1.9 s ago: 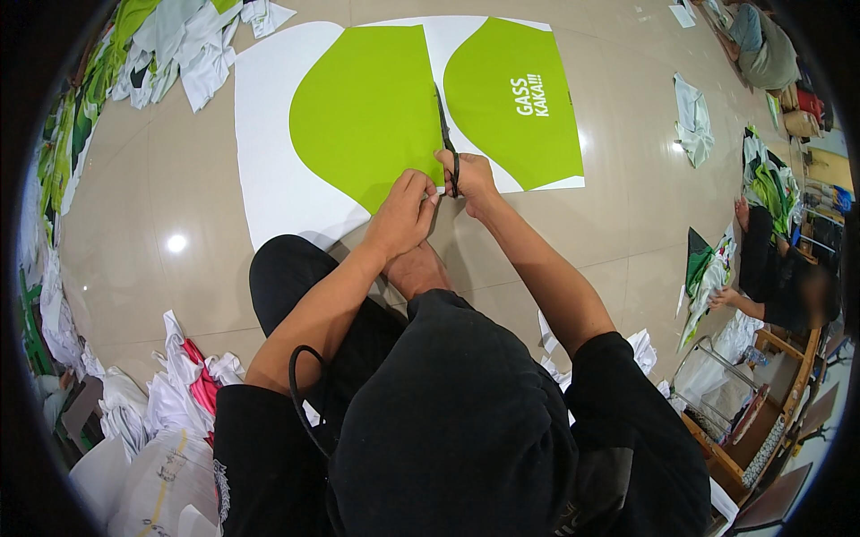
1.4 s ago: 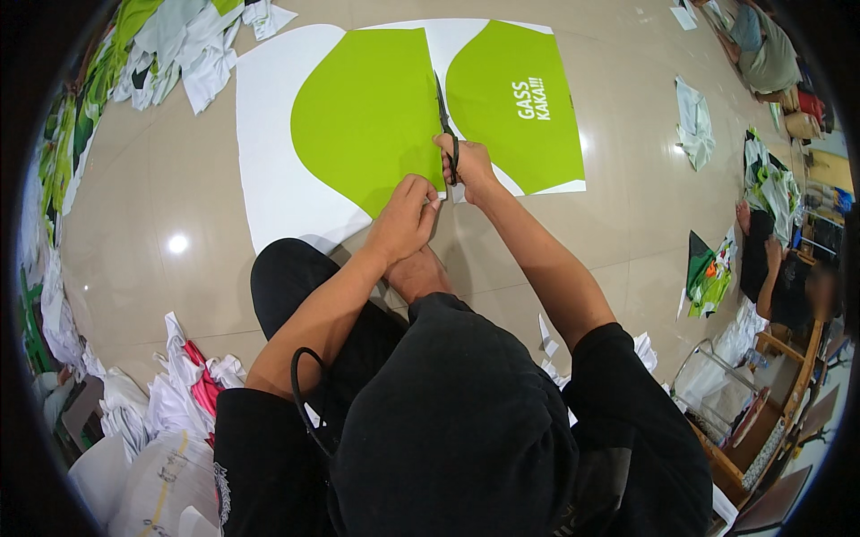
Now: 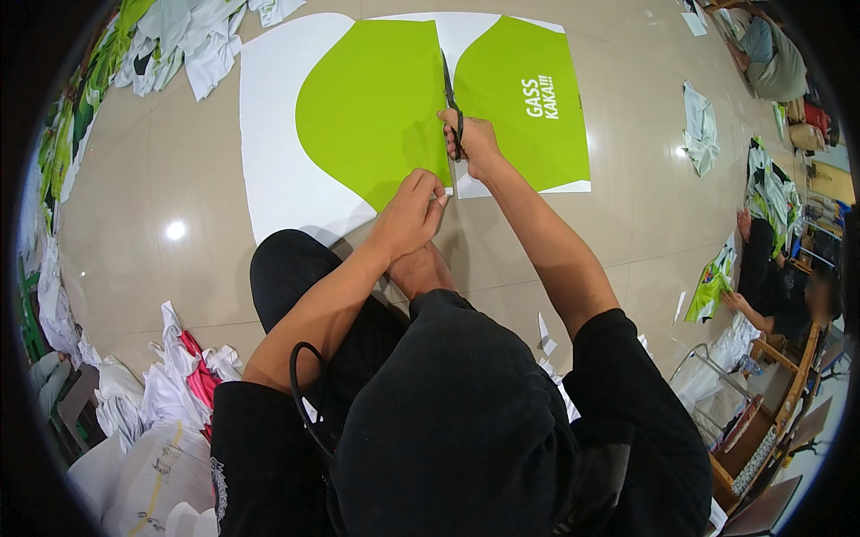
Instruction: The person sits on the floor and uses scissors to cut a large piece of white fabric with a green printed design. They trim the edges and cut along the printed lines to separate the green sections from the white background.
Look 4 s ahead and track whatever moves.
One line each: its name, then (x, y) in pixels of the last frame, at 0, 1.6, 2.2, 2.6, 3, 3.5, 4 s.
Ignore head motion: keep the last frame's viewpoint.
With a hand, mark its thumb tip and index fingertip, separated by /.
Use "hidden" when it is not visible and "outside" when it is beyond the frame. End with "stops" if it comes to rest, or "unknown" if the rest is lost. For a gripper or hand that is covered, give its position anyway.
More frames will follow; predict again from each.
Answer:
black scissors: (451, 105) (448, 76) (447, 67) (447, 63) (448, 58) (454, 40) (585, 279)
right hand: (439, 113)/(448, 128) (435, 81)/(445, 94) (435, 73)/(445, 85) (434, 68)/(443, 80) (433, 63)/(443, 75) (437, 45)/(444, 60) (558, 289)/(571, 306)

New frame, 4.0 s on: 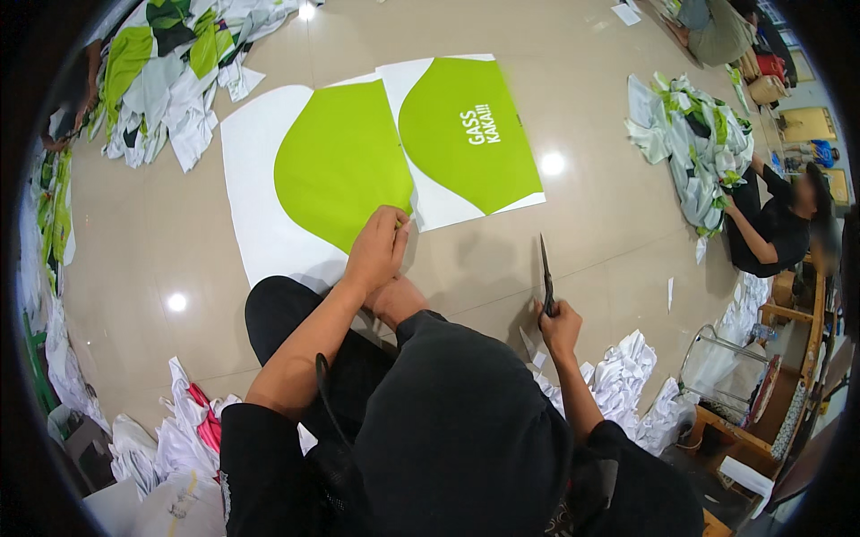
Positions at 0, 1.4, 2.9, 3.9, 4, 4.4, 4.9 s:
black scissors: (548, 282) (560, 298) stops
white fabric with plain green panel: (320, 177) (339, 181) (437, 131) (431, 136) stops
left hand: (406, 227)/(401, 221) (363, 101)/(353, 83) (409, 83)/(400, 65) (357, 202)/(347, 206) (365, 206)/(357, 211) (385, 217)/(379, 224) (384, 221)/(380, 231)
right hand: (536, 301)/(552, 316) (412, 256)/(425, 257) (521, 198)/(517, 204) (534, 188)/(533, 194) (537, 188)/(536, 193) stops

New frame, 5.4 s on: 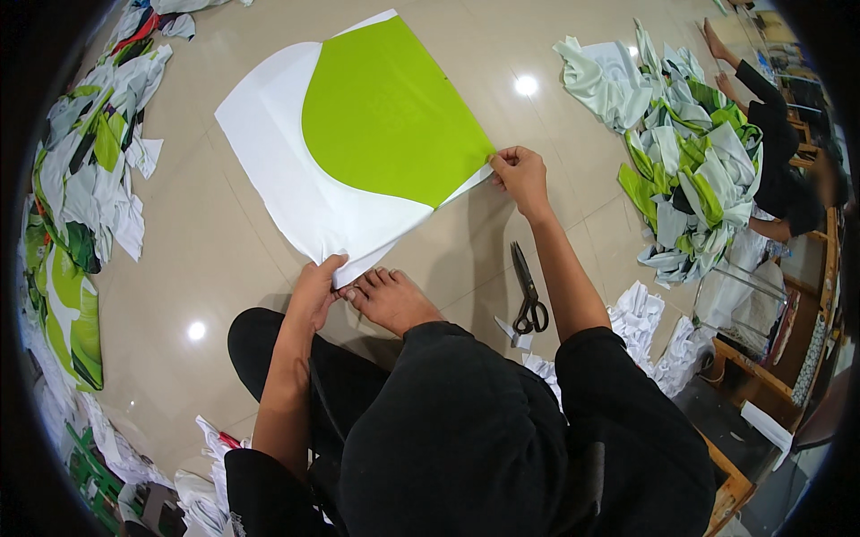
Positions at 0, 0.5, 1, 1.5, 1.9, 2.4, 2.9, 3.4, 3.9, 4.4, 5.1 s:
white fabric with plain green panel: (347, 140) (349, 142) (357, 149) (351, 150) (273, 142) (278, 152) (339, 165) (149, 116) (299, 119) (321, 168) (323, 172)
left hand: (343, 253)/(347, 257) (354, 262)/(346, 265) (336, 243)/(294, 214) (336, 181)/(305, 152) (226, 197)/(199, 181) (251, 256)/(247, 267) (240, 225)/(256, 227) (122, 127)/(129, 133) (226, 207)/(225, 217) (236, 249)/(219, 251) (197, 171)/(191, 180)
right hand: (493, 155)/(495, 159) (494, 164)/(500, 165) (492, 182)/(503, 176) (439, 255)/(451, 245) (401, 117)/(414, 101) (383, 126)/(393, 123) (454, 115)/(451, 116) outside (411, 118)/(416, 129) (442, 146)/(458, 135) (391, 56)/(406, 51)

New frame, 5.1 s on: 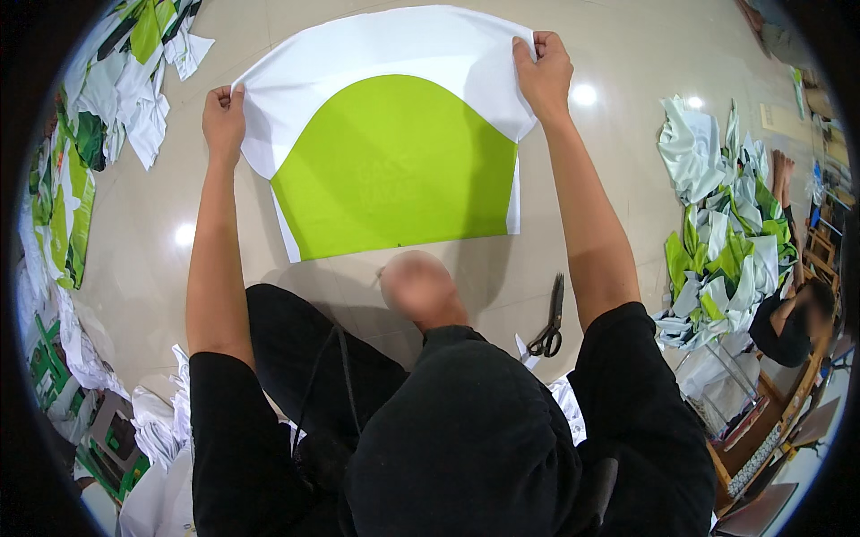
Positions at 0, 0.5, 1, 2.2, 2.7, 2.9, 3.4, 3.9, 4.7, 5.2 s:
left hand: (243, 84)/(234, 91) (248, 82)/(239, 88) (285, 168)/(263, 144) (487, 229)/(489, 219) (483, 224)/(488, 217) (477, 224)/(485, 216) (480, 228)/(488, 220) (477, 226)/(484, 219) (480, 230)/(490, 220) (482, 229)/(492, 206)
right hand: (513, 40)/(527, 39) (513, 34)/(529, 34) (541, 142)/(553, 136) (517, 209)/(517, 212) (511, 202)/(510, 207) (510, 207)/(512, 208) stops

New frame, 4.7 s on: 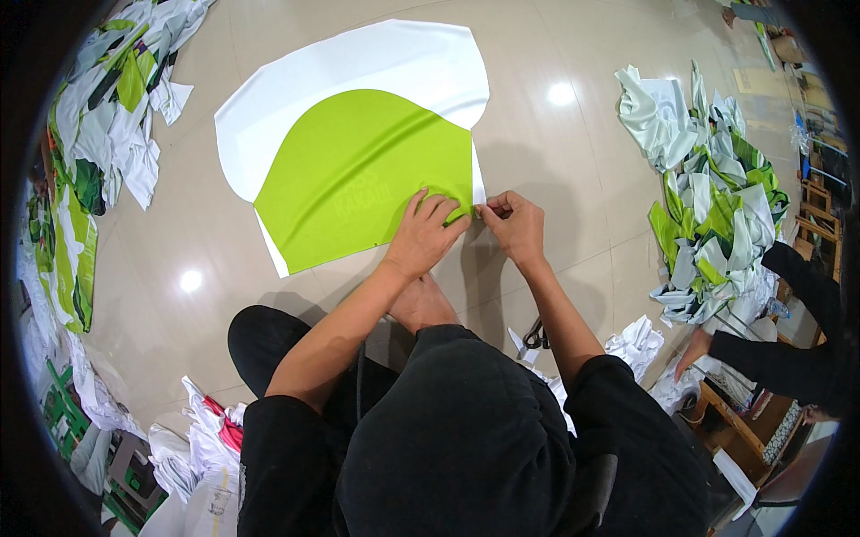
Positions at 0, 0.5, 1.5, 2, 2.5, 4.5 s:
left hand: (456, 229)/(464, 218) (457, 229)/(462, 205) (328, 201)/(299, 174) (294, 184)/(261, 170) (420, 126)/(415, 89) (302, 186)/(298, 176)
right hand: (482, 207)/(491, 208) (480, 209)/(490, 209) (488, 205)/(498, 199) (485, 206)/(497, 198) (484, 207)/(496, 199) (507, 175)/(515, 166)

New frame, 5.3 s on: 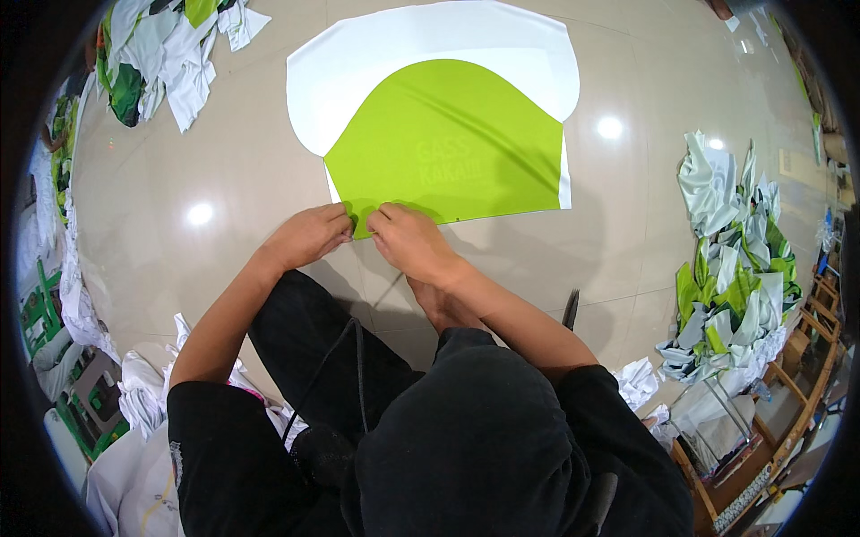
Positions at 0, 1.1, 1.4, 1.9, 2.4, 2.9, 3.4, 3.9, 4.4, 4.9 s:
left hand: (346, 240)/(343, 232) (344, 241)/(344, 235) (344, 240)/(344, 234) (345, 239)/(345, 234) (341, 243)/(347, 217) (339, 241)/(345, 233) (340, 244)/(344, 240) (337, 244)/(343, 242) (370, 175)/(365, 137) (392, 178)/(365, 141)
right hand: (381, 235)/(378, 229) (360, 246)/(362, 234) (362, 241)/(363, 233) (361, 242)/(362, 236) (368, 246)/(366, 238) (368, 244)/(369, 239) (369, 245)/(367, 236) (366, 251)/(363, 242) (375, 264)/(365, 243) (414, 195)/(433, 155)

